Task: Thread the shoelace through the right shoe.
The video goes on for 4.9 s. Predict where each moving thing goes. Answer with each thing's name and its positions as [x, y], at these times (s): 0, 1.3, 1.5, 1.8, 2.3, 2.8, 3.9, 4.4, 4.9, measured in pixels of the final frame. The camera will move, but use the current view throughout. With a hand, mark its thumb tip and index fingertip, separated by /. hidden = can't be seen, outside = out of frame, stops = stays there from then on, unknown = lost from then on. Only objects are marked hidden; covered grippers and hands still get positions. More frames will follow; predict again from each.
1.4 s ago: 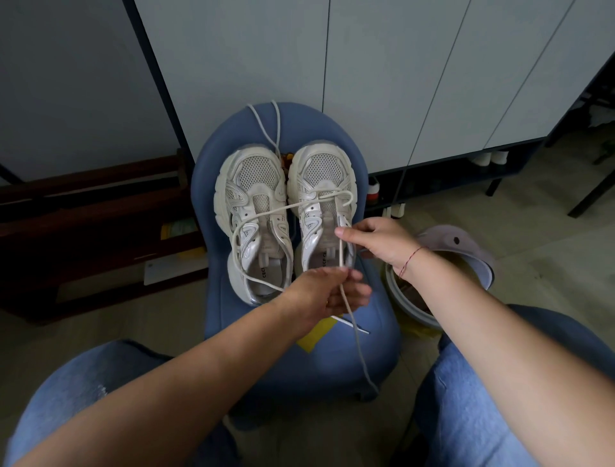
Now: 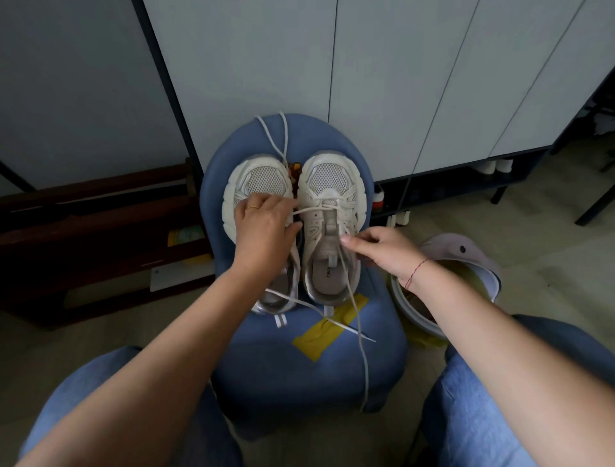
white shoelace: [340, 248] [349, 196] [346, 216] [335, 209] [347, 220] [328, 198] [331, 213] [331, 227] [334, 231]
left hand: [295, 221]/[294, 203] [306, 209]/[316, 224] [310, 214]/[320, 228] [310, 215]/[322, 230] [305, 212]/[315, 219] [302, 201]/[302, 194] [326, 225]/[310, 208] [309, 215]/[309, 206] [308, 216]/[309, 209]
right hand: [337, 236]/[349, 247] [387, 175]/[381, 186] [365, 195]/[355, 185] [337, 202]/[336, 211] [364, 189]/[373, 182] [322, 221]/[310, 224] [319, 224]/[314, 220] [331, 263]/[328, 270] [331, 294]/[334, 301]

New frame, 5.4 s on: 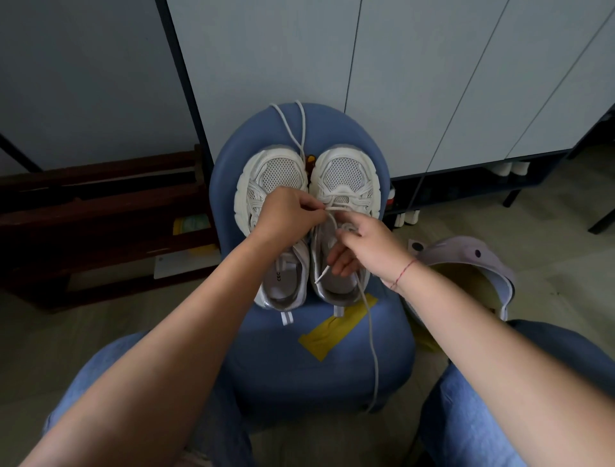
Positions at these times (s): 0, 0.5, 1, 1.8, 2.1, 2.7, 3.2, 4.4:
white shoelace: [338, 229] [337, 232] [336, 243] [337, 237] [324, 240] [330, 256] [322, 258] [328, 256]
right hand: [338, 230]/[330, 211] [332, 234]/[331, 237] [332, 334]/[341, 342] [320, 251]/[322, 262] [307, 301]/[314, 312] [321, 283]/[325, 297] [315, 273]/[317, 280] [316, 262]/[312, 271]

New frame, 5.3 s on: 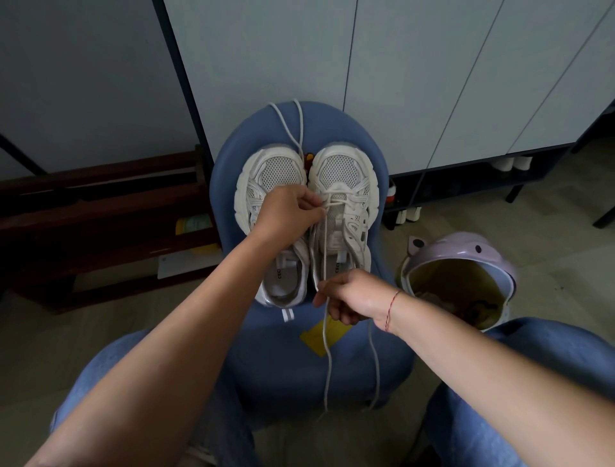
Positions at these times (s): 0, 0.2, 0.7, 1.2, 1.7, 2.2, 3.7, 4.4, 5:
white shoelace: [326, 255] [328, 251] [367, 250] [360, 246] [332, 203] [342, 192] [355, 230] [362, 221] [364, 226]
left hand: [323, 209]/[321, 201] [328, 200]/[324, 198] [359, 223]/[361, 231] [351, 212]/[360, 194] [266, 170]/[277, 185] [363, 227]/[366, 232] [344, 211]/[344, 220] [337, 222]/[349, 218] [338, 227]/[357, 215]
right hand: [318, 281]/[315, 305] [318, 269]/[317, 289] [360, 229]/[358, 248] [361, 227]/[356, 240] [378, 228]/[372, 242] [378, 206]/[369, 211] [348, 221]/[349, 224] [370, 209]/[370, 212] [361, 211]/[370, 212]

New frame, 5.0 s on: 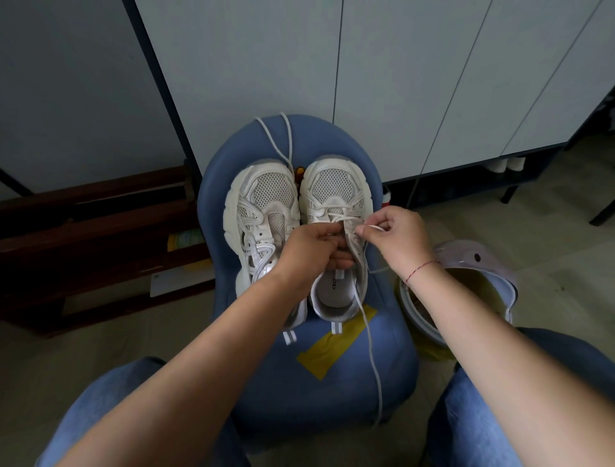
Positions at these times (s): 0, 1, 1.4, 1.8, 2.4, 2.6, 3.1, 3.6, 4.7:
white shoelace: [359, 241] [358, 240] [358, 245] [355, 271] [357, 271] [355, 272] [368, 295] [361, 283] [364, 274]
left hand: [333, 244]/[351, 230] [334, 230]/[348, 239] [341, 238]/[354, 239] [347, 314]/[350, 319] [352, 276]/[364, 288] [347, 272]/[359, 285] [394, 392]/[398, 402] [358, 278]/[366, 285] [360, 264]/[362, 279]
right hand: [356, 226]/[364, 226] [359, 243]/[352, 230] [356, 240]/[350, 228] [358, 242]/[357, 230] [358, 247]/[368, 238] [353, 247]/[363, 238] [355, 249]/[360, 236] [352, 248]/[368, 236] [348, 252]/[358, 233]

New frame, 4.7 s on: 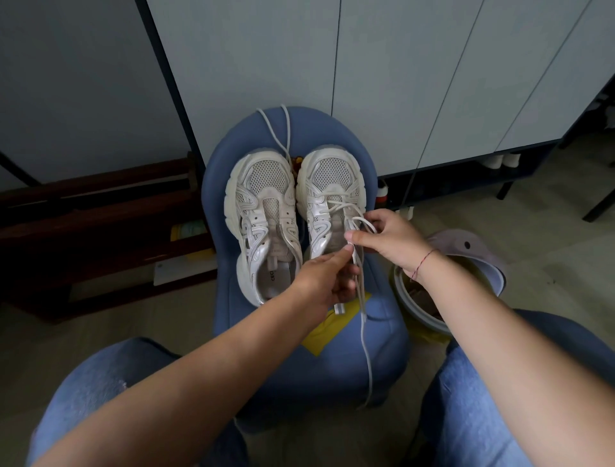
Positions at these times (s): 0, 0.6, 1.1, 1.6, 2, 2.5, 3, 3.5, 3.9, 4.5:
white shoelace: [357, 255] [354, 255] [356, 271] [363, 273] [355, 268] [361, 269] [357, 261] [354, 255] [337, 220] [333, 221]
left hand: [354, 246]/[355, 260] [345, 255]/[356, 262] [371, 294]/[378, 301] [382, 315]/[393, 332] [363, 276]/[374, 290] [373, 302]/[383, 320] [352, 259]/[362, 276] [350, 251]/[359, 261] [308, 203]/[327, 220] [322, 214]/[330, 235]
right hand: [342, 234]/[352, 219] [343, 233]/[353, 219] [346, 233]/[352, 221] [346, 234]/[353, 219] [345, 234]/[353, 219] [350, 231]/[351, 224] [355, 262]/[354, 221] [359, 262]/[355, 222] [352, 228]/[351, 193] [339, 214]/[328, 192]

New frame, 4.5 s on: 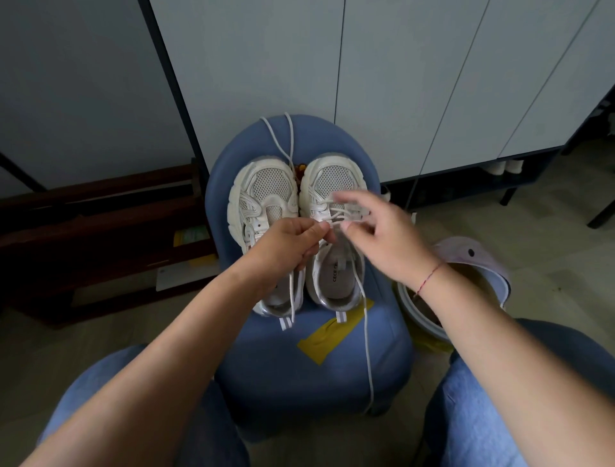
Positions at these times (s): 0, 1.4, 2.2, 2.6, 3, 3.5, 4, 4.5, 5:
white shoelace: [336, 229] [354, 234] [331, 216] [331, 213] [330, 217] [337, 241] [333, 240] [329, 240] [318, 267]
left hand: [325, 222]/[333, 243] [319, 215]/[329, 222] [318, 217]/[318, 217] [337, 232]/[316, 216] [317, 228]/[312, 214] [312, 229]/[313, 215] [310, 232]/[313, 218] stops
right hand: [342, 222]/[331, 200] [352, 207]/[359, 202] [342, 234]/[330, 227] [333, 239]/[318, 223] [321, 231]/[319, 233] [331, 309]/[336, 316] [316, 267]/[310, 270] [313, 257]/[314, 266] [321, 404]/[330, 408]

